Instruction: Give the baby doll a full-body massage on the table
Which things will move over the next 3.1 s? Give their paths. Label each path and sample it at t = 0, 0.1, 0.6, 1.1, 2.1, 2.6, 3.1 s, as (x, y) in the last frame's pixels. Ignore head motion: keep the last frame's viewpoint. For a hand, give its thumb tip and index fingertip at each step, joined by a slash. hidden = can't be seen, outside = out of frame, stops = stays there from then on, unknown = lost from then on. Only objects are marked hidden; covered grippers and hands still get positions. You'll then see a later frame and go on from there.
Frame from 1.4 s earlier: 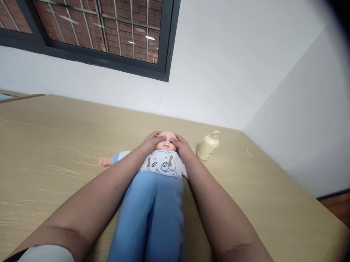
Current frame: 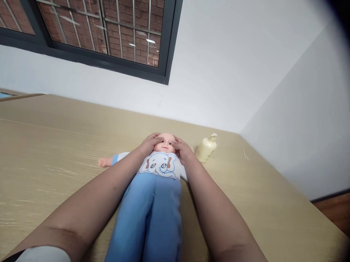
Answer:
right hand: (170, 142)/(169, 137) (171, 143)/(169, 137) (172, 143)/(172, 136) (172, 141)/(173, 136) (172, 143)/(173, 136) (180, 140)/(171, 134) (193, 141)/(178, 125)

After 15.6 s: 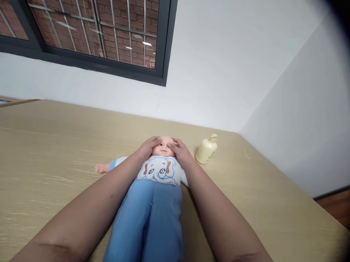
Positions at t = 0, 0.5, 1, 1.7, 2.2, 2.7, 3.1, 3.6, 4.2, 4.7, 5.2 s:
left hand: (164, 141)/(163, 140) (165, 141)/(165, 142) (165, 142)/(164, 140) (164, 144)/(165, 140) (166, 143)/(166, 141) (165, 154)/(163, 134) (165, 149)/(164, 138) (165, 149)/(164, 138) (165, 149)/(161, 139) (163, 147)/(162, 138) (165, 150)/(162, 137)
right hand: (168, 144)/(170, 139) (170, 144)/(170, 141) (167, 144)/(170, 140) (169, 146)/(171, 140) (169, 143)/(170, 141) (166, 154)/(170, 137) (164, 154)/(173, 135) stops

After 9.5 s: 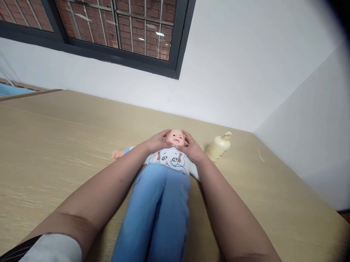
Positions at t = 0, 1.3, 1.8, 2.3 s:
baby doll in blue and white outfit: (165, 181) (165, 182) (167, 184) (167, 188)
left hand: (176, 146)/(174, 132) (174, 138)/(174, 131) (190, 148)/(191, 138) (207, 174)/(206, 157)
right hand: (176, 147)/(183, 130) (182, 142)/(183, 131) (182, 142)/(181, 135) (184, 144)/(184, 133)

